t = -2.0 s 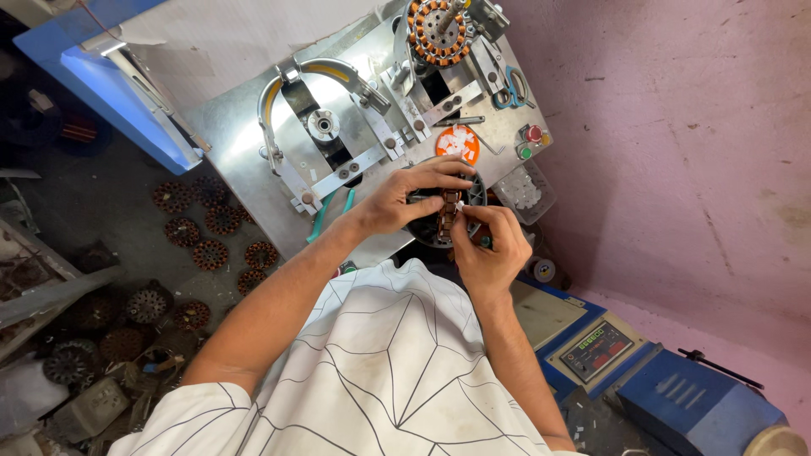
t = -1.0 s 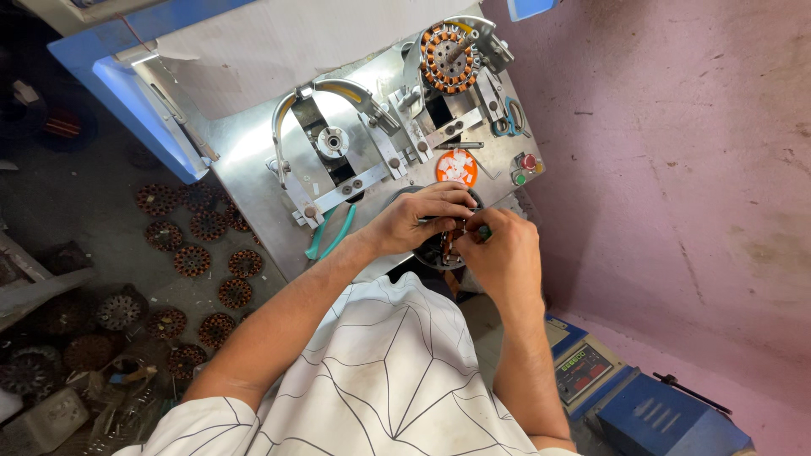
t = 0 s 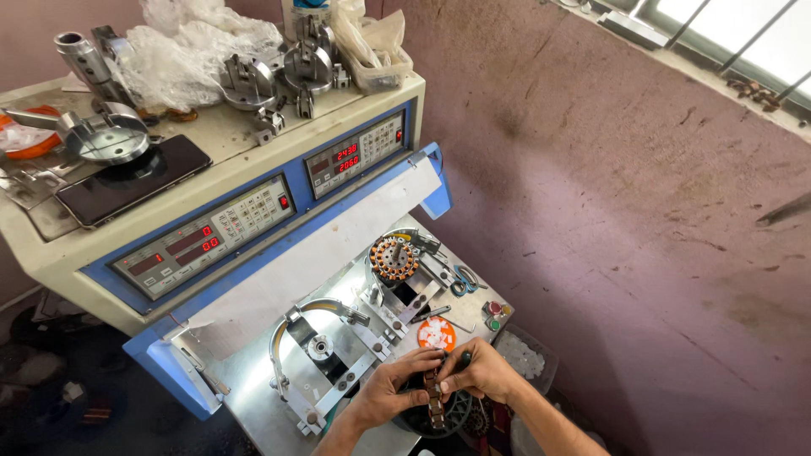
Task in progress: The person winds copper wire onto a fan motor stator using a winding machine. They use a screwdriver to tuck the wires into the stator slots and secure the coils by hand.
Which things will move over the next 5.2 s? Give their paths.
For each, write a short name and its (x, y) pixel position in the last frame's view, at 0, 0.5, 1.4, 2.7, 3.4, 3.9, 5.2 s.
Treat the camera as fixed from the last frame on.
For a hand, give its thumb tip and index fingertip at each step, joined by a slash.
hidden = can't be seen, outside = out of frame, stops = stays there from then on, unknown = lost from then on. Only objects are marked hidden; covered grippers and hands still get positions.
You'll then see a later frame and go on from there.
copper-wound stator with steel shaft: (435, 398) (437, 399) (431, 375) (434, 384) (433, 384) (433, 381) (436, 376)
green-handled screwdriver: (465, 358) (463, 360) (489, 368) (463, 394) (453, 346) (455, 326) hidden
left hand: (430, 402)/(439, 363) (431, 397)/(438, 360) (448, 410)/(433, 333) (430, 383)/(437, 362) (424, 375)/(433, 354) (426, 375)/(434, 355) (458, 400)/(439, 342)
right hand: (441, 386)/(441, 380) (440, 385)/(444, 375) (472, 370)/(508, 350) (453, 391)/(479, 398) (442, 357)/(458, 317) (446, 346)/(454, 307) (446, 322)/(448, 316)

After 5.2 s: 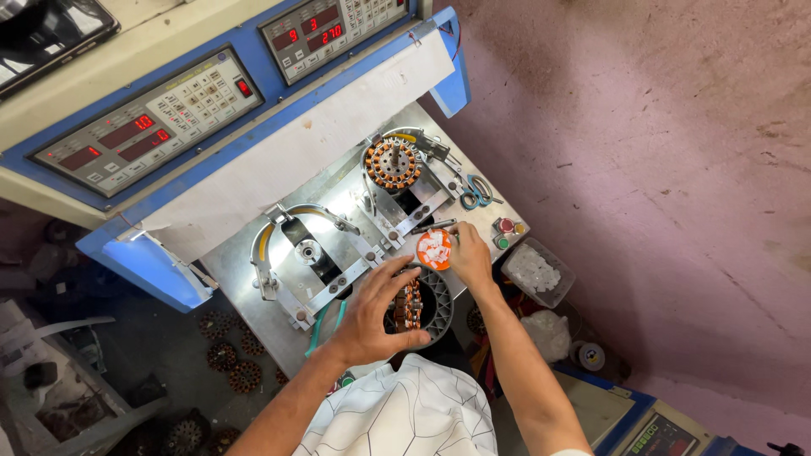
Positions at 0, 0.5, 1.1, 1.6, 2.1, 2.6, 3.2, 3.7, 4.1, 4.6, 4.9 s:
copper-wound stator with steel shaft: (408, 304) (394, 299) (394, 299) (394, 299) (395, 321) stops
green-handled screwdriver: hidden (472, 348) (425, 361) (422, 364) (428, 348) (420, 334) (413, 313) (404, 326) (428, 305) (437, 297) (430, 301)
small white insulation piece: hidden (428, 322) (394, 348) (391, 344) (404, 317) (399, 312) hidden hidden hidden hidden hidden
left hand: (427, 335)/(416, 271) (423, 325)/(421, 316) (387, 352)/(386, 344) (386, 344)/(385, 336) (387, 327)/(403, 300) (389, 314)/(403, 299) (391, 314)/(402, 297) (392, 314)/(401, 299) (392, 315)/(404, 300) (396, 344)/(406, 289) (395, 351)/(408, 293)
right hand: (449, 237)/(451, 231) (434, 330)/(438, 323) (401, 352)/(403, 346) (397, 345)/(398, 340) (408, 326)/(413, 318) (405, 325)/(405, 313) (402, 322)/(405, 308) (396, 330)/(402, 314) (407, 322)/(410, 315) (409, 314)/(410, 310) (405, 320)/(404, 315)

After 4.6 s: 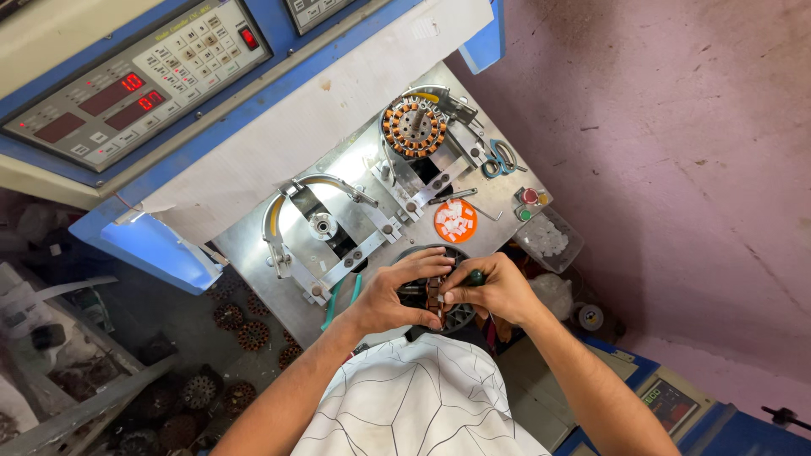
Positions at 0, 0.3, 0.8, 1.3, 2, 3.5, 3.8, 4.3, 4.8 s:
copper-wound stator with steel shaft: (435, 296) (436, 303) (432, 298) (434, 290) (440, 285) (440, 263) (452, 266) (491, 265) (580, 294)
green-handled screwdriver: (475, 277) (469, 282) (458, 284) (449, 277) (475, 281) (478, 314) (486, 332) (495, 324) (553, 351)
left hand: (437, 329)/(447, 272) (436, 335)/(448, 275) (431, 331)/(442, 268) (436, 324)/(439, 264) (444, 322)/(447, 251) (389, 250)/(436, 238) (405, 257)/(450, 243) (462, 254)/(481, 252) (507, 274)/(496, 220)
right hand: (446, 296)/(447, 291) (443, 302)/(441, 297) (435, 300)/(436, 292) (431, 294)/(438, 290) (449, 293)/(450, 282) (457, 304)/(468, 292) (467, 323)/(466, 311) (471, 316)/(468, 311) (563, 326)/(553, 316)

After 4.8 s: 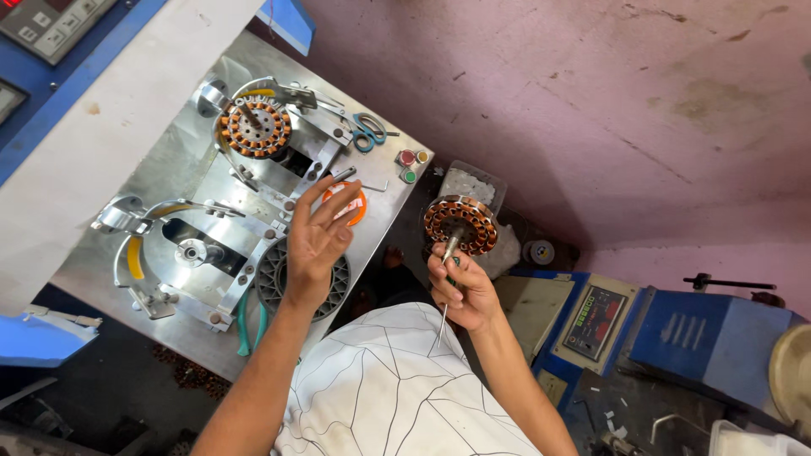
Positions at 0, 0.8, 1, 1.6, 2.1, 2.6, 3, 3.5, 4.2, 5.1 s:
copper-wound stator with steel shaft: (460, 224) (467, 228) (463, 225) (483, 211) (480, 208) (467, 193) (454, 175) (450, 175) (441, 232) (298, 273)
green-handled screwdriver: (450, 286) (475, 289) (475, 290) (491, 277) (497, 271) (508, 265) (567, 268) (541, 336) (501, 227) (340, 295)
left hand: (351, 229)/(333, 180) (369, 249)/(356, 218) (369, 251)/(360, 227) (370, 253)/(366, 238) (453, 227)/(452, 224) (466, 212)/(472, 208) (459, 193)/(462, 189) (463, 192)/(463, 185) (445, 257)/(445, 254) (165, 354)/(148, 333)
right hand: (453, 260)/(442, 253) (479, 260)/(464, 259) (472, 260)/(460, 259) (489, 252)/(474, 248) (475, 252)/(465, 254) (479, 262)/(477, 265) (537, 267)/(538, 271) (522, 352)/(526, 345) (494, 209)/(464, 197) (321, 304)/(330, 252)

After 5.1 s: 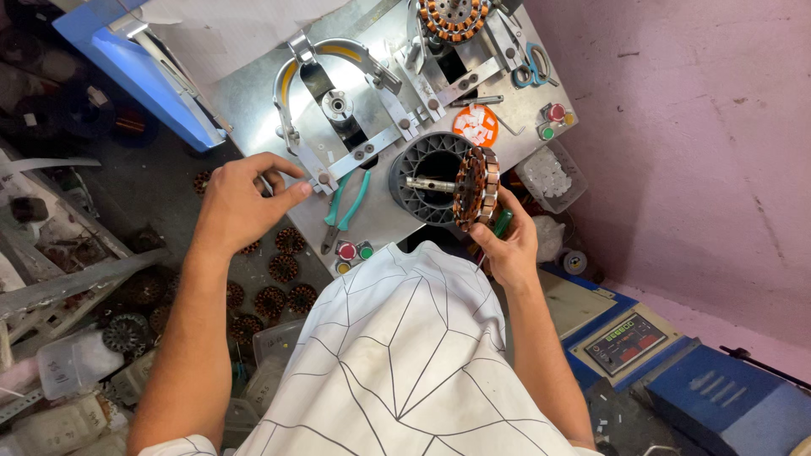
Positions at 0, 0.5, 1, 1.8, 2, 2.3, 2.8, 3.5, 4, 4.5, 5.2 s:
copper-wound stator with steel shaft: (475, 187) (449, 176) (459, 161) stops
green-handled screwdriver: (498, 228) (474, 214) (562, 135) (535, 104) stops
thin copper wire strand: hidden hidden hidden hidden hidden (411, 185) (470, 201) (445, 200) (473, 185) (473, 185) (460, 185)
left hand: (308, 201)/(295, 174) (433, 187)/(437, 160) (402, 206)/(407, 196) (294, 203)/(308, 209) (283, 185)/(300, 194) (327, 143)/(370, 156) (420, 211)/(411, 202) (426, 192)/(420, 189) (432, 167)/(427, 166) (439, 170)/(433, 169) (451, 186)/(444, 185)
right hand: (471, 229)/(485, 187) (436, 223)/(460, 177) (555, 137)/(563, 107) (530, 101)/(539, 84) (437, 180)/(428, 158) (410, 211)/(397, 196) (541, 198)/(542, 194) (460, 206)/(464, 199) (498, 181)/(505, 177) (498, 183)/(505, 178) (475, 191)/(477, 187)

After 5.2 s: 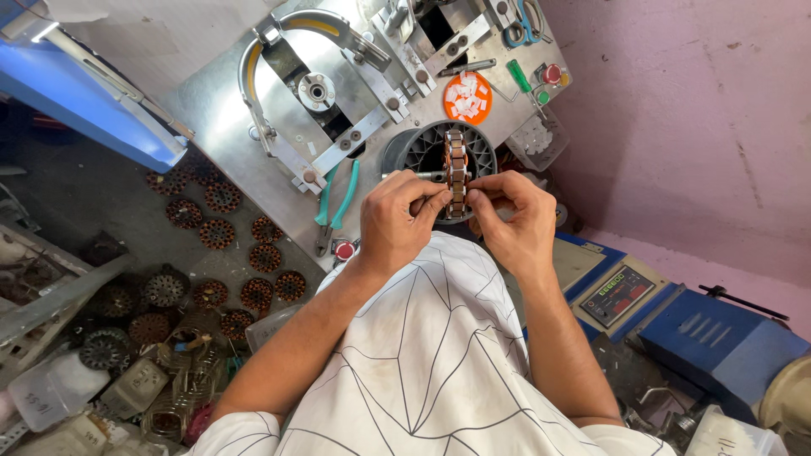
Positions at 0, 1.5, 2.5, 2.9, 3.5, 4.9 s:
copper-wound stator with steel shaft: (455, 174) (455, 174) (455, 174) (455, 174) (462, 167) (461, 141)
thin copper wire strand: (459, 190) (477, 182) (545, 162) (506, 145) (495, 168) hidden
left hand: (450, 193)/(442, 192) (411, 200)/(406, 193) (490, 173)/(483, 171) (536, 105)/(531, 103) (479, 204)/(469, 162) (487, 154)/(483, 146)
right hand: (475, 194)/(476, 189) (516, 181)/(521, 172) (607, 150)/(613, 143) (495, 184)/(488, 165) (512, 169)/(524, 155) (465, 79)/(476, 63)

